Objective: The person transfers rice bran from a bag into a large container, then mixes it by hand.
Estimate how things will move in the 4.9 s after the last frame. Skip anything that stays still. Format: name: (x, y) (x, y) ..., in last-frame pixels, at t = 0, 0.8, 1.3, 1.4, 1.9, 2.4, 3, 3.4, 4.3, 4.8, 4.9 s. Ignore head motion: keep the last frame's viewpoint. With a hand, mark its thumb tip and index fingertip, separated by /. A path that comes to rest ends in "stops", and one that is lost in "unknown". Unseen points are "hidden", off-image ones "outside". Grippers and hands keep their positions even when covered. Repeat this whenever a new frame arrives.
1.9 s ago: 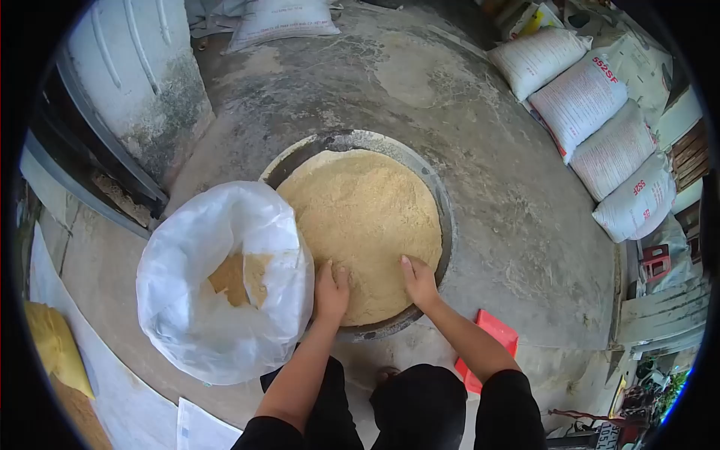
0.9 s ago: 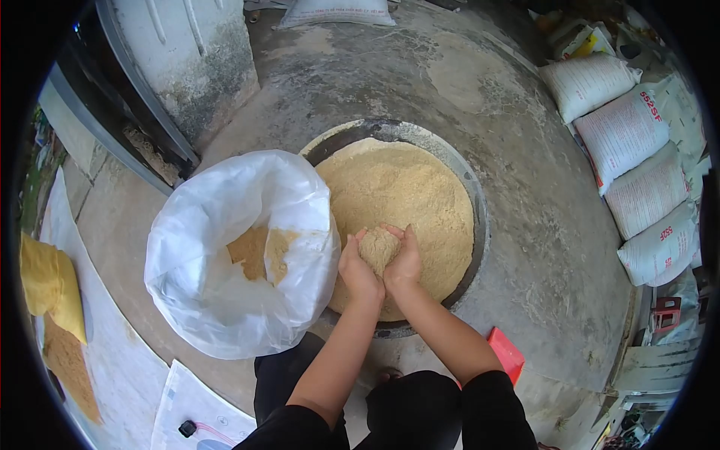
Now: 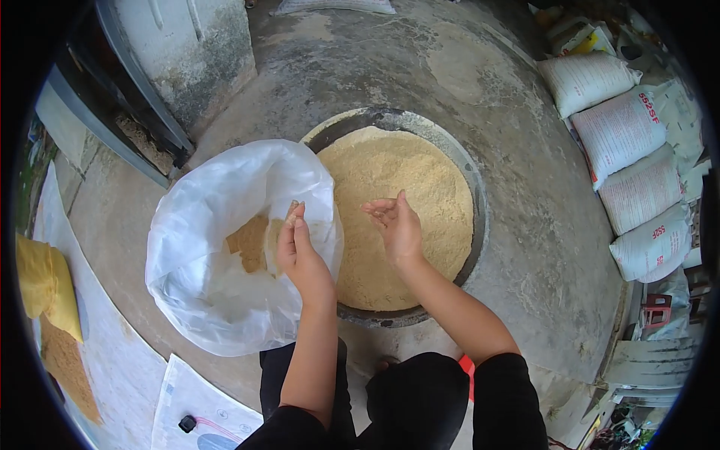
rice bran: (394, 214) (395, 265) (381, 244) (374, 236) (256, 241) (399, 217) (402, 235) (395, 230) (265, 229) (241, 245) (245, 247)
left hand: (296, 222)/(299, 208) (384, 249)/(378, 242) (353, 228)/(371, 222) (342, 220)/(360, 214) (233, 234)/(245, 223) (297, 241)/(289, 227) (380, 222)/(372, 210) (376, 219)/(383, 217) (232, 229)/(243, 216) (206, 244)/(216, 225) (209, 242)/(219, 225)
right hand: (403, 193)/(373, 204) (417, 247)/(391, 249) (416, 223)/(388, 224) (410, 212)/(380, 213) (267, 202)/(248, 224) (386, 182)/(365, 194) (432, 214)/(414, 218) (414, 218)/(399, 217) (291, 193)/(272, 196) (255, 200)/(245, 212) (256, 199)/(247, 214)

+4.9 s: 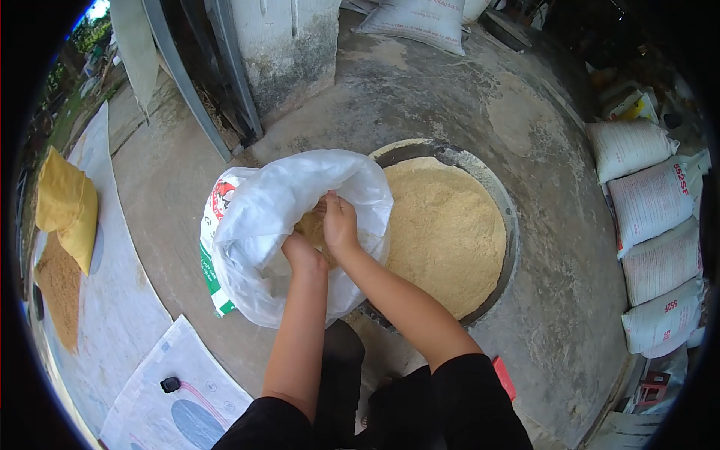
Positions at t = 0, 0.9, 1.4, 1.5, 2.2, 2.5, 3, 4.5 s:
rice bran: (312, 227) (441, 266) (434, 261) (434, 260) (370, 226) (324, 228) (312, 228) (428, 274)
left hand: (278, 215)/(289, 204) (424, 251)/(413, 233) (424, 249)/(425, 246) (418, 248)/(424, 247) (338, 216)/(355, 208) (296, 221)/(309, 212) (300, 219)/(305, 213) (412, 262)/(401, 243)
right hand: (330, 191)/(315, 202) (474, 252)/(461, 257) (450, 254)/(435, 251) (451, 254)/(436, 249) (400, 206)/(373, 204) (350, 196)/(325, 204) (320, 209)/(313, 215) (452, 258)/(441, 259)

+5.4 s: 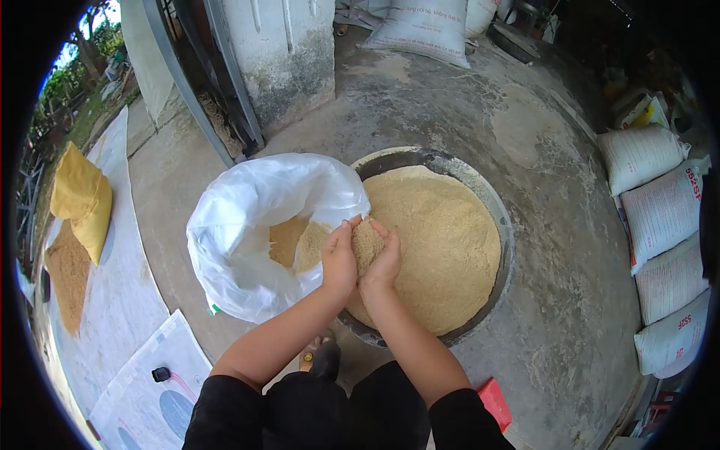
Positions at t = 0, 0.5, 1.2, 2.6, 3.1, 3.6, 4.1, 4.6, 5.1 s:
rice bran: (366, 244) (299, 250) (402, 299) (284, 239) (424, 248) (443, 249) (428, 249) (435, 266) (424, 265)
left hand: (344, 224)/(360, 220) (283, 237)/(288, 234) (394, 293)/(383, 283) (269, 228)/(281, 222) (388, 242)/(385, 233) (425, 232)/(421, 213) (404, 230)/(396, 208) (416, 248)/(410, 235) (415, 250)/(413, 241)
right hand: (398, 231)/(370, 220) (313, 220)/(309, 220) (424, 280)/(411, 284) (295, 217)/(292, 215) (472, 247)/(464, 242) (473, 241)/(474, 236) (460, 244)/(471, 237) (468, 253)/(466, 253) (451, 255)/(439, 253)

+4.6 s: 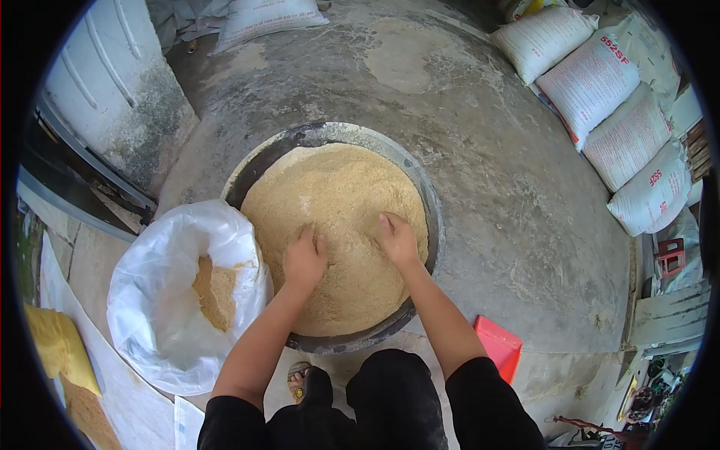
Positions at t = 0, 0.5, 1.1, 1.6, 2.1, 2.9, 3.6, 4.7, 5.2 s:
rice bran: (351, 247) (342, 250) (274, 258) (188, 295) (310, 240) (332, 256) (269, 255) (328, 237) (331, 270)
left hand: (321, 240)/(311, 228) (324, 241)/(320, 231) (242, 256)/(257, 248) (168, 297)/(176, 285) (219, 291)/(212, 289) (316, 248)/(307, 236) (233, 249)/(255, 244) (280, 267)/(290, 258) (315, 263)/(309, 256)
right hand: (379, 219)/(380, 217) (365, 226)/(352, 229) (302, 232)/(277, 236) (191, 259)/(183, 273) (279, 250)/(274, 251) (348, 232)/(330, 240) (295, 228)/(276, 237) (347, 228)/(322, 239) (349, 251)/(324, 259)

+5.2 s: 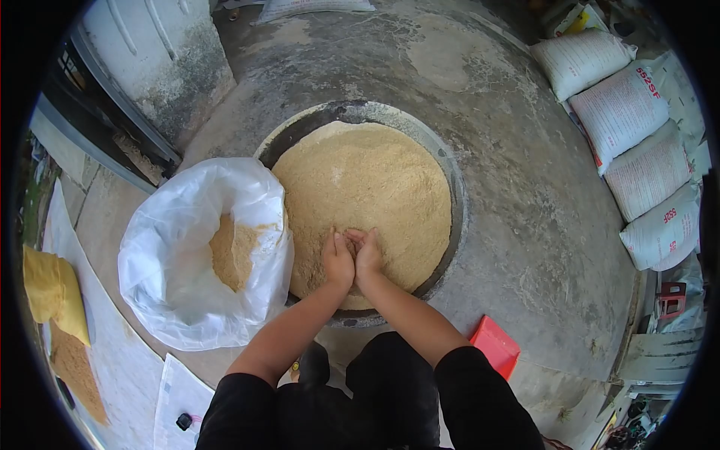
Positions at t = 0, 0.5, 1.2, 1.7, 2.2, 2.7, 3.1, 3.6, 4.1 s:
rice bran: (352, 245) (325, 230) (201, 242) (357, 210) (368, 226) (362, 237) (372, 250) (364, 238) (354, 228)
left hand: (339, 235)/(332, 228) (290, 214)/(311, 206) (185, 238)/(195, 226) (239, 224)/(257, 201) (356, 224)/(345, 213) (344, 227)/(345, 223) (350, 243)/(334, 225) (346, 225)/(333, 211) (333, 210)/(349, 212)
right hand: (373, 229)/(346, 233) (355, 209)/(333, 211) (206, 208)/(200, 225) (327, 205)/(326, 205) (375, 218)/(384, 213) (380, 215)/(369, 220) (395, 235)/(413, 228) (387, 219)/(383, 223) (385, 217)/(362, 213)

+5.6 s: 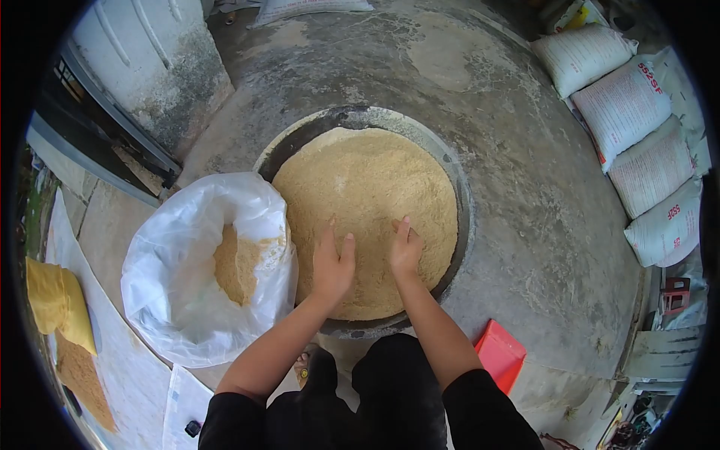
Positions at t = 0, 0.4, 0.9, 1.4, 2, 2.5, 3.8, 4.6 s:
rice bran: (369, 227) (374, 247) (358, 241) (250, 233) (215, 250) (353, 220) (348, 239) (201, 258)
left hand: (349, 237)/(332, 219) (362, 241)/(353, 227) (333, 228)/(350, 228) (217, 230)/(236, 220) (189, 246)/(196, 238) (298, 236)/(301, 238) (325, 221)/(340, 220) (181, 250)/(184, 242)
right hand: (407, 218)/(395, 224) (393, 228)/(380, 232) (389, 227)/(368, 224) (289, 201)/(254, 208) (221, 219)/(216, 229) (343, 213)/(345, 204) (381, 223)/(358, 221) (206, 223)/(202, 232)

